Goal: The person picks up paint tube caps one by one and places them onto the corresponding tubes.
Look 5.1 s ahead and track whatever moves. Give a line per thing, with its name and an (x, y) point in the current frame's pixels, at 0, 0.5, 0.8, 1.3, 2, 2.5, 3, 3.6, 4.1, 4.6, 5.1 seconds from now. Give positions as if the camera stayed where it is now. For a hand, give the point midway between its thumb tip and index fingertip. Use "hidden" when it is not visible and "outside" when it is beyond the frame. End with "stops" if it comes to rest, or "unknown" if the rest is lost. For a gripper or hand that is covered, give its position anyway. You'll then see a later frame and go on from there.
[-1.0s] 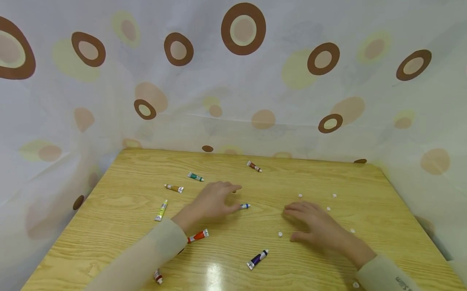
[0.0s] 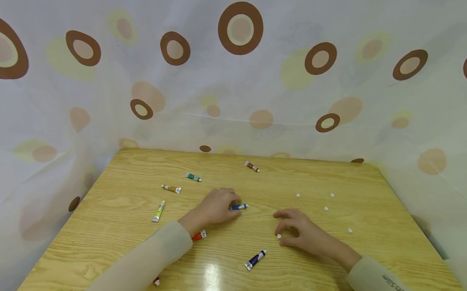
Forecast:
blue paint tube: (239, 207) (239, 208) (241, 203) (245, 202) (249, 203) (252, 204) (255, 203) (256, 206) (258, 207) stops
small white tube cap: (279, 236) (281, 230) (282, 225) (284, 219) (285, 214) (285, 210) (283, 205) (276, 207) (273, 208) stops
left hand: (246, 206) (244, 207) (246, 204) (250, 202) (254, 204) (255, 204) (258, 205) (260, 207) stops
right hand: (281, 236) (283, 230) (284, 224) (285, 218) (287, 214) (285, 208) (282, 203) (278, 206) (276, 207) stops

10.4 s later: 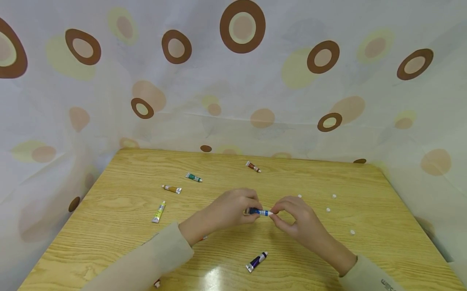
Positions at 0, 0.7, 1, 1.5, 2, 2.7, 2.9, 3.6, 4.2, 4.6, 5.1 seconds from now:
blue paint tube: (258, 212) (258, 212) (258, 212) (258, 211) (257, 211) (258, 210) (257, 207) (251, 197) (247, 192) (244, 189) (242, 189)
small white tube cap: (271, 213) (271, 215) (271, 214) (271, 214) (271, 214) (271, 212) (270, 208) (262, 198) (257, 193) (253, 190) (251, 190)
left hand: (264, 212) (264, 212) (265, 212) (264, 211) (264, 211) (266, 210) (264, 207) (257, 198) (253, 192) (250, 190) (249, 190)
right hand: (273, 211) (276, 212) (276, 212) (274, 212) (275, 211) (275, 211) (273, 207) (285, 200) (295, 199) (303, 194) (304, 193)

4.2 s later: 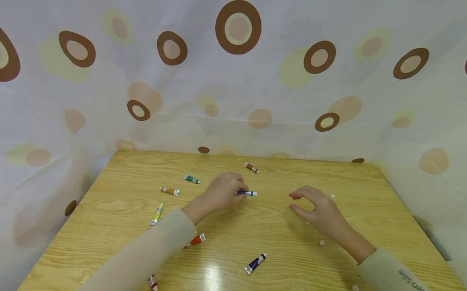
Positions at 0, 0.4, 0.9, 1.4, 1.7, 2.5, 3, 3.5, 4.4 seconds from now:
small white tube cap: (298, 197) (298, 197) (298, 197) (298, 197) (298, 197) (298, 197) (299, 194) (300, 189) (304, 187)
left hand: (251, 194) (249, 191) (247, 191) (248, 192) (248, 193) (247, 194) (244, 192) (239, 186) (254, 173)
right hand: (293, 200) (301, 195) (302, 193) (301, 194) (299, 195) (298, 197) (299, 194) (300, 188) (304, 187)

